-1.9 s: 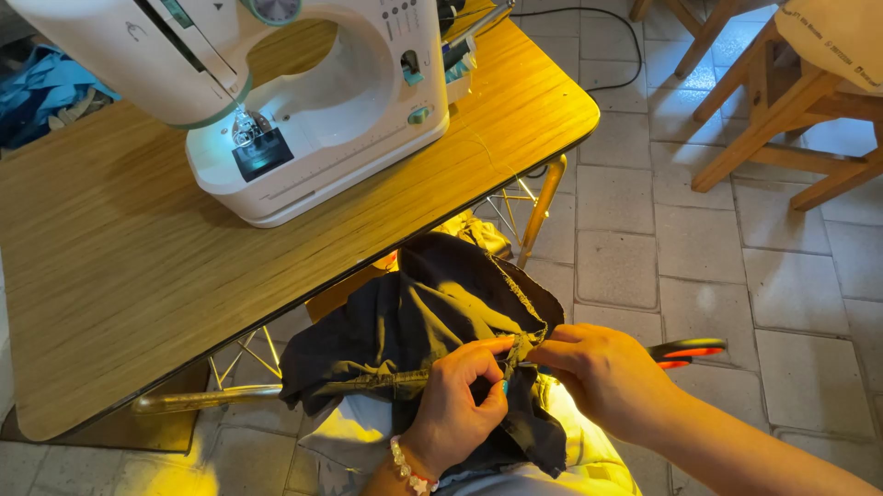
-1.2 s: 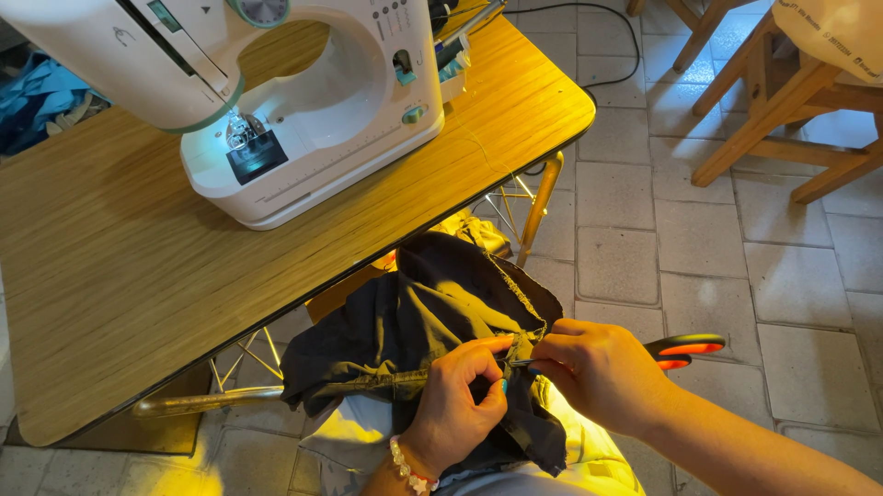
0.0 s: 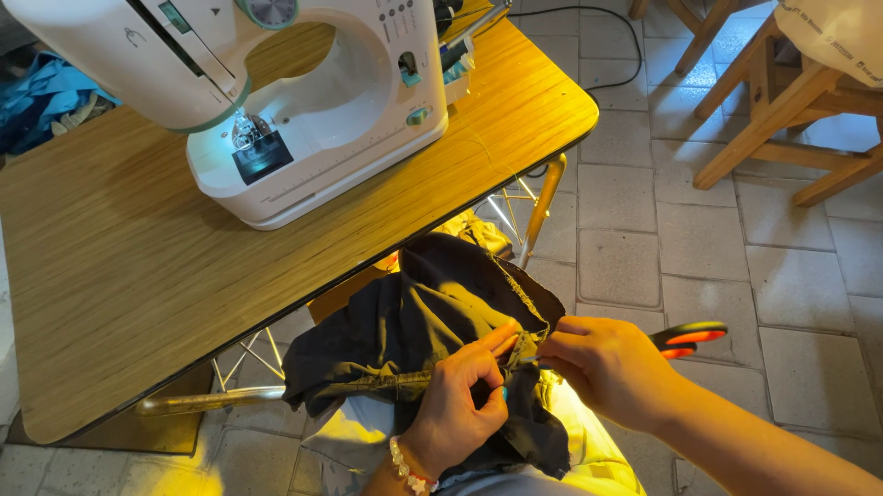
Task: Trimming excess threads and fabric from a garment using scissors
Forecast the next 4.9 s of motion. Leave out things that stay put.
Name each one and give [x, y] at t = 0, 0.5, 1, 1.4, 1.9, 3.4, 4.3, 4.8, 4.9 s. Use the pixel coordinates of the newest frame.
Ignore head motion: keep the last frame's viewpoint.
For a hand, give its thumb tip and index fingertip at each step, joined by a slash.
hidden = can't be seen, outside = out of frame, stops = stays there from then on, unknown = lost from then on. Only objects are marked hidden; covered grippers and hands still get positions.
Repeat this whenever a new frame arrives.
black and orange scissors: [658, 342] [622, 349] [553, 358] [571, 376] [636, 356] [659, 355] [659, 346] stops
left hand: [493, 390]/[492, 396] [499, 403]/[500, 395] [508, 394]/[494, 377] [492, 377]/[492, 377] [500, 374]/[493, 386] stops
right hand: [541, 359]/[537, 362] [522, 369]/[495, 358] [506, 369]/[506, 369] [505, 355]/[505, 357] [536, 314]/[534, 285] [543, 373]/[533, 366] [558, 374]/[527, 361] [557, 372]/[537, 365] [551, 373]/[536, 367]

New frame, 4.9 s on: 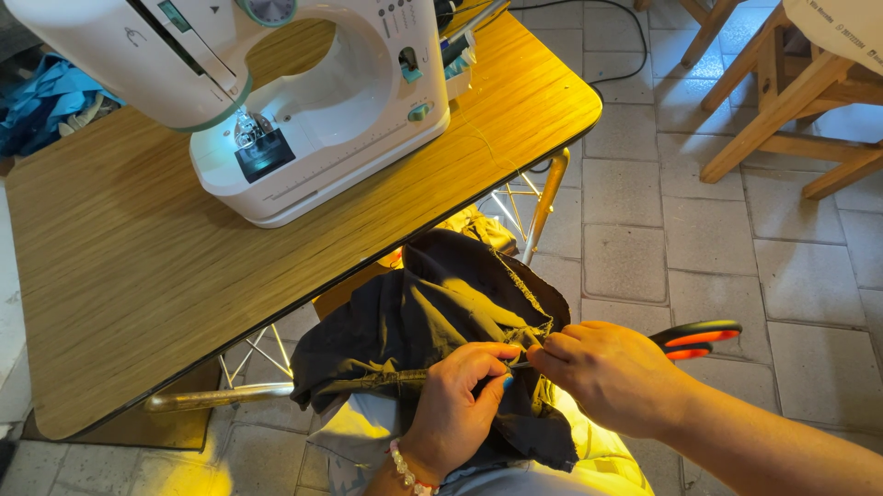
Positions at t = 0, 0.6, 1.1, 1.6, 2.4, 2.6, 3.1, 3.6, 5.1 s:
black and orange scissors: [662, 342] [667, 349] [664, 351] [662, 352] [662, 353] [661, 352] [665, 359] [661, 357] [657, 357]
left hand: [504, 376]/[500, 385] [499, 379]/[495, 385] [501, 379]/[496, 387] [500, 379]/[497, 387] [498, 382]/[497, 388] [499, 381]/[500, 387] [493, 382]/[488, 389] [492, 382]/[489, 389] [487, 389]/[484, 395]
right hand: [555, 370]/[540, 364] [541, 369]/[553, 373] [540, 372]/[549, 374] [556, 372]/[534, 361] [537, 371]/[549, 376] [550, 373]/[548, 378] [538, 374]/[552, 377] [546, 374]/[547, 378] [536, 375]/[545, 378]

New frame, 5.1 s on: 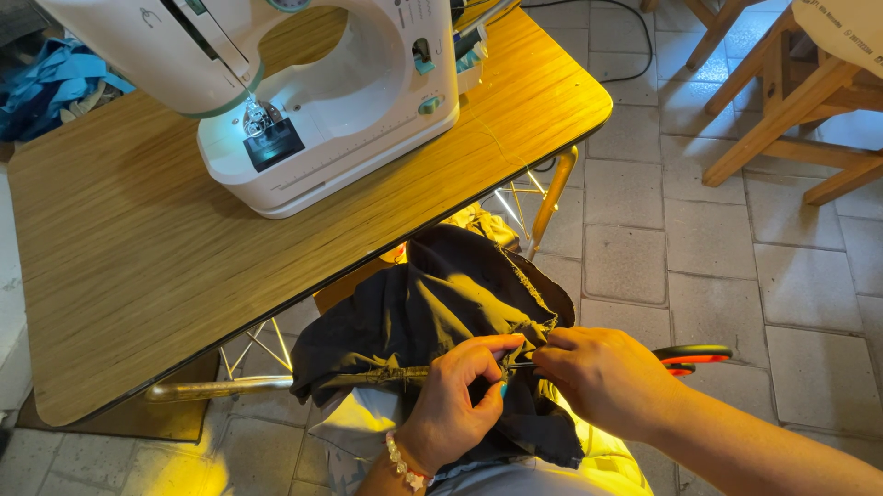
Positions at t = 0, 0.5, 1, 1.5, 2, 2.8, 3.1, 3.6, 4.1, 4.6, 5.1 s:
right hand: [540, 372]/[549, 375] [545, 375]/[535, 365] [537, 375]/[548, 376] [553, 371]/[537, 361] [538, 371]/[551, 375] [538, 375]/[538, 372] [543, 377]/[548, 382] stops

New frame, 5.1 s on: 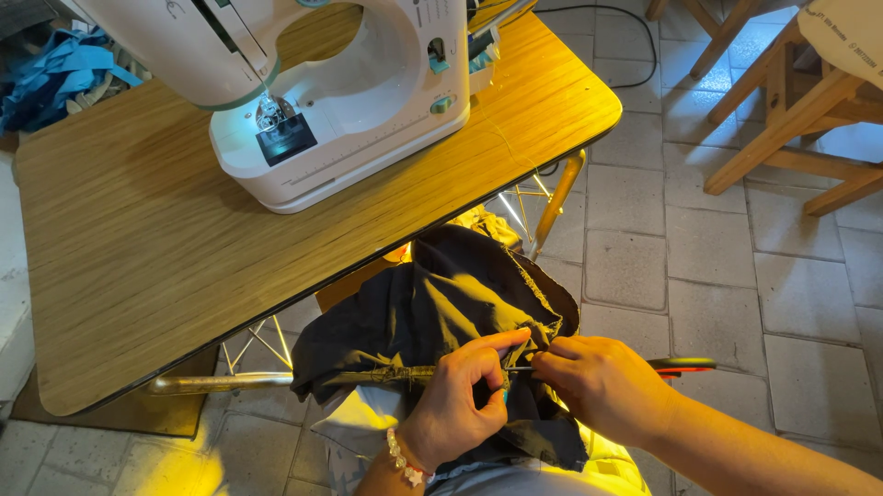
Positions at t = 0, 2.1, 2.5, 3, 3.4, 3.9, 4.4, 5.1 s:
black and orange scissors: [657, 365] [507, 409] [581, 366] [588, 400] [583, 367] [576, 361] [570, 360] [580, 395]
dark garment: [432, 338] [385, 388] [452, 344] [452, 322] [472, 333] [427, 333] stops
left hand: [493, 390]/[486, 396] [375, 409]/[359, 380] [404, 342]/[420, 308] [485, 347]/[494, 335] [468, 322]/[467, 306] [499, 368]/[508, 359] [508, 367]/[502, 371] [504, 371]/[505, 378]
right hand: [542, 378]/[549, 381] [466, 401]/[466, 396] [548, 344]/[543, 332] [565, 346]/[558, 336] [534, 358]/[530, 350] [524, 360]/[524, 359] [516, 359]/[521, 361] [515, 372]/[520, 364]

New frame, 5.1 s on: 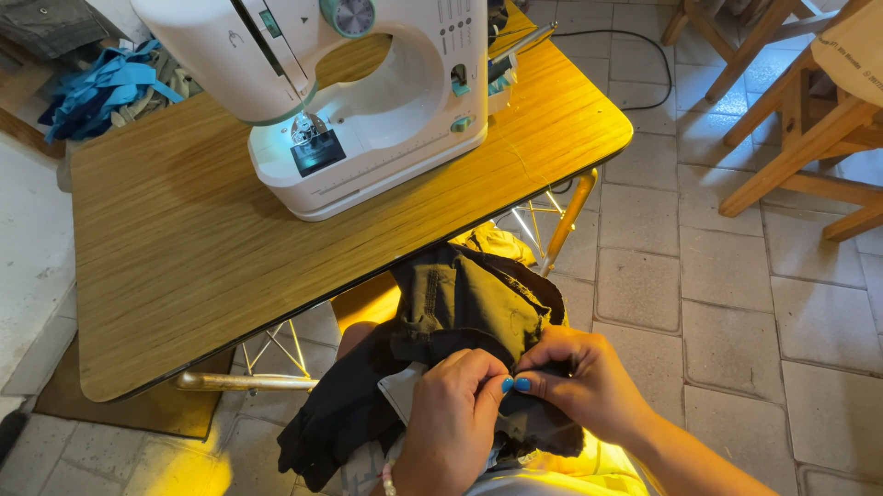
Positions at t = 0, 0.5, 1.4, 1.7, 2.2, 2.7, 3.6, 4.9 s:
black and orange scissors: [577, 406] [584, 414] [568, 381] [567, 381] [569, 376] [603, 379] [675, 383] [680, 375]
dark garment: [430, 344] [430, 343] [436, 339] [438, 337] [440, 336] [441, 335] stops
left hand: [503, 380]/[503, 386] [511, 383]/[507, 393] [526, 396]/[514, 402] [525, 394]/[519, 401] [526, 395]/[518, 400] [521, 390]/[513, 398] stops
right hand: [514, 382]/[519, 375] [524, 381]/[525, 380] [527, 348]/[527, 327] [523, 348]/[523, 325] [530, 344]/[532, 324] [585, 333]/[570, 284] [554, 385]/[556, 388] [565, 376]/[557, 374]

